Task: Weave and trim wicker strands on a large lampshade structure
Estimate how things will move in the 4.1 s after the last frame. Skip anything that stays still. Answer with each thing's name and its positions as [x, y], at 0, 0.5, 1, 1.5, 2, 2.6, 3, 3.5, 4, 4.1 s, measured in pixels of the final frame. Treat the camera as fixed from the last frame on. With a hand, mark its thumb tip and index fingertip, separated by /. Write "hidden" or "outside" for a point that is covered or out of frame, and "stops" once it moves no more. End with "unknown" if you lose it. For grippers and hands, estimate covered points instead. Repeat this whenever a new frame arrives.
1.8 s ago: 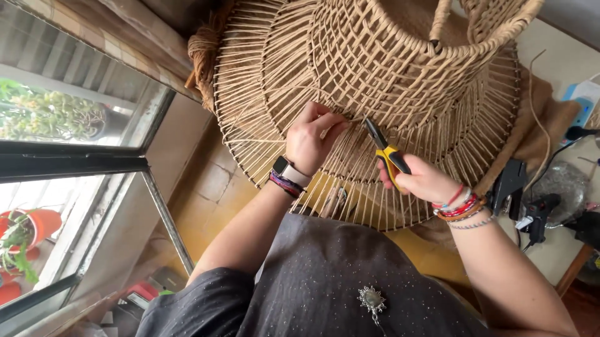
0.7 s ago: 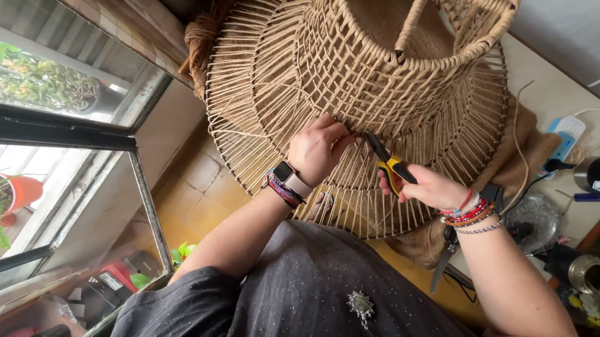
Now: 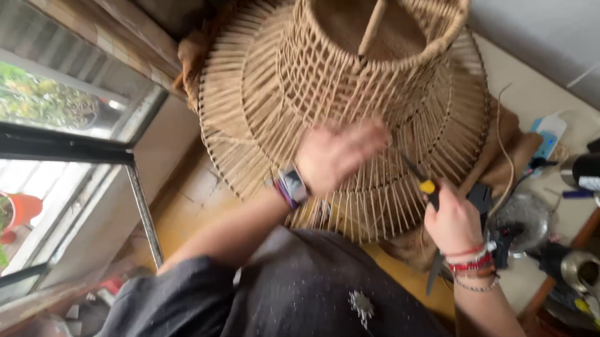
large woven wicker lampshade: [345, 103] [345, 103] [345, 103] [351, 103] [348, 81] [335, 90] stops
yellow and black needle-nose pliers: [427, 185] [394, 166] [399, 160] [427, 174] [379, 170] [354, 194] [257, 94] [262, 90] [263, 101] [263, 98]
long loose wicker strand: [386, 148] [364, 137] [366, 135] [404, 137] [353, 109] [284, 105] [284, 105] [297, 117] [292, 117] [319, 144]
left hand: [377, 142]/[379, 119] [357, 146]/[348, 149] [371, 133]/[355, 116] [406, 65]/[379, 53] outside [295, 69]/[304, 52] [262, 103]/[267, 105] [275, 108]/[282, 96] [278, 111]/[286, 100] [280, 111]/[285, 101]
right hand: [426, 202]/[434, 183] [410, 191]/[389, 187] [411, 182]/[408, 176] [421, 187]/[421, 186] [372, 182]/[361, 177] [336, 200]/[350, 189] [296, 145]/[308, 131] [324, 152]/[328, 162] [323, 146]/[324, 152] [341, 179]/[343, 186]

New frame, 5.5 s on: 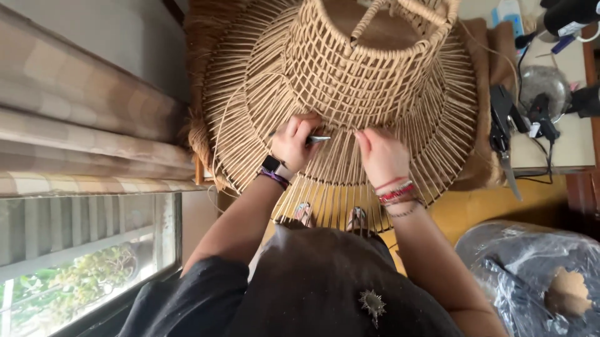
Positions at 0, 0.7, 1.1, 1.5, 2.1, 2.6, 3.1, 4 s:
long loose wicker strand: [351, 130] [362, 133] [350, 125] [362, 133] [355, 131] [356, 131] [359, 136] [351, 134]
right hand: [351, 136]/[361, 143] [373, 143]/[380, 150] [354, 135]/[359, 136] [374, 145]/[375, 140] [363, 141]/[362, 144] [371, 139]/[369, 142] [372, 139]/[369, 139] [362, 142]/[359, 141]

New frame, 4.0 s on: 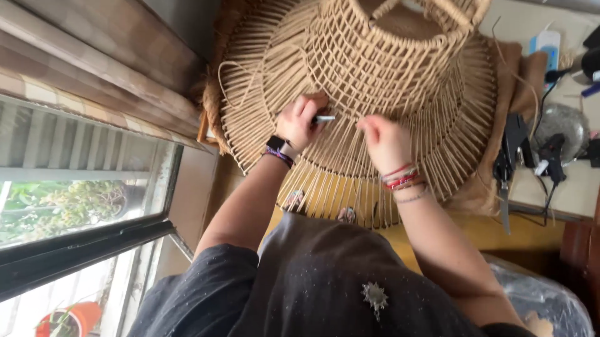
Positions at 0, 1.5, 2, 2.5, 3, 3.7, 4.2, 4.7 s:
yellow and black needle-nose pliers: [313, 119] [312, 119] [309, 118] [258, 67] [236, 71] [306, 107] [301, 113] [302, 108]
long loose wicker strand: [352, 117] [367, 120] [364, 121] [343, 109] [354, 118] [357, 121] [360, 127] [364, 118]
left hand: [330, 121]/[319, 110] [328, 121]/[322, 107] [328, 121]/[323, 107] [277, 53]/[271, 44] [277, 68]/[295, 46] [312, 107]/[319, 91] [305, 113]/[319, 92] [307, 105]/[317, 92]
right hand: [364, 133]/[361, 131] [382, 133]/[383, 131] [388, 136]/[382, 137] [373, 134]/[366, 132] [375, 135]/[372, 141] [379, 139]/[378, 139] [381, 146]/[379, 146] [380, 124]/[384, 138]

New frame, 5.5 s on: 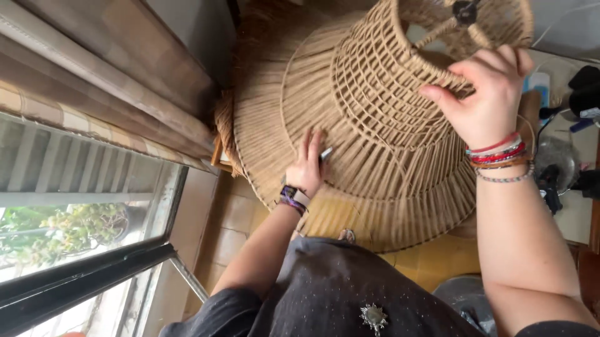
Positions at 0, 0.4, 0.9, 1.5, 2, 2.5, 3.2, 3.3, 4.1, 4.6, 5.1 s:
yellow and black needle-nose pliers: [321, 157] [300, 117] [317, 166] [380, 211] [353, 206] [323, 193] [326, 183] [335, 188] [334, 187] [309, 176] [310, 164]
long loose wicker strand: [396, 161] [396, 161] [358, 148] [416, 213] [405, 205] [371, 192] [355, 181] [358, 184] [353, 181] [353, 173] [337, 143]
left hand: [325, 155]/[316, 128] [303, 121]/[307, 91] [328, 164]/[335, 151] [389, 216]/[381, 208] [360, 209]/[350, 202] [319, 199]/[320, 195] [307, 182]/[310, 183] [322, 177]/[330, 173] [333, 189]/[334, 182] [319, 183]/[329, 172] [329, 148]/[340, 152]
right hand: [413, 91]/[449, 74] [390, 61]/[423, 58] [360, 172]/[362, 162] [443, 222]/[443, 219] [448, 212]/[443, 207] [404, 205]/[402, 202] [377, 186]/[379, 181] [372, 185]/[372, 181] [362, 182]/[362, 180] [370, 182]/[370, 180] [320, 203]/[327, 183]

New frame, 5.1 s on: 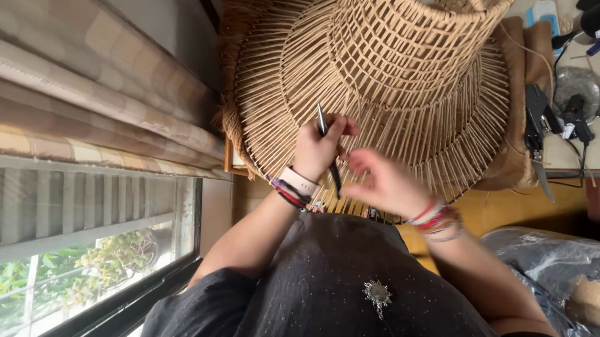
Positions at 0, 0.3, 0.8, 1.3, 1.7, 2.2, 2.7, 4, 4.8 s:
yellow and black needle-nose pliers: [328, 145] [344, 154] [379, 137] [385, 132] [417, 153] [404, 129] [449, 147] [456, 120] [503, 111]
long loose wicker strand: [351, 117] [345, 99] [353, 89] [358, 92] [386, 116] [378, 102] [411, 120] [418, 109] [451, 98]
left hand: [344, 124]/[356, 125] [339, 107]/[347, 105] [345, 93]/[344, 92] [352, 87]/[349, 84] [383, 111]/[380, 110] [376, 100]/[366, 102] [408, 119]/[399, 119] [416, 113]/[410, 117] [461, 74]/[462, 50]
right hand: [347, 182]/[349, 161] [353, 185]/[343, 172] [382, 174]/[365, 152] [394, 161]/[389, 159] [423, 178]/[421, 161] [425, 156]/[401, 150] [464, 171]/[452, 152] [489, 138]/[464, 144] [515, 125]/[523, 122]

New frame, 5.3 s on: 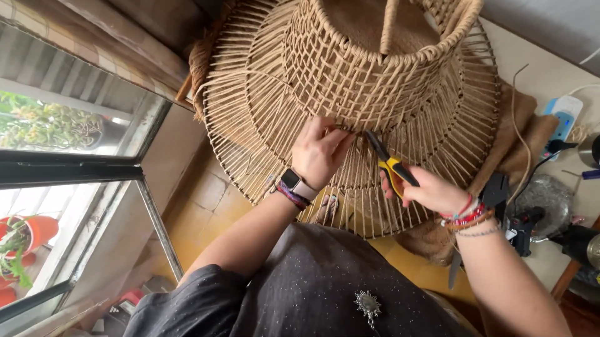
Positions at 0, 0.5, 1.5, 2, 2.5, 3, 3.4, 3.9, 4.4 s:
large woven wicker lampshade: [352, 96] [357, 99] [350, 99] [339, 95] [334, 95] [334, 99] [336, 93] [333, 95] [334, 88]
yellow and black needle-nose pliers: [389, 164] [416, 166] [329, 68] [351, 50] [294, 27] [298, 34] [297, 29] [294, 34] [298, 25]
long loose wicker strand: [358, 133] [378, 135] [372, 136] [361, 133] [315, 127] [334, 143] [342, 148] [332, 142] [323, 128]
left hand: [353, 138]/[344, 140] [386, 95]/[379, 40] [349, 70]/[352, 32] [381, 72]/[372, 33] [308, 61]/[323, 28] [314, 62]/[325, 28] [313, 59]/[326, 27] [310, 61]/[321, 31] [308, 63]/[320, 32]
right hand: [408, 196]/[387, 187] [426, 192]/[430, 175] [378, 139]/[389, 140] [368, 130]/[380, 141] [322, 128]/[331, 143] [340, 156]/[352, 160] [348, 167]/[349, 173] [348, 150]/[353, 155] [328, 139]/[328, 150]

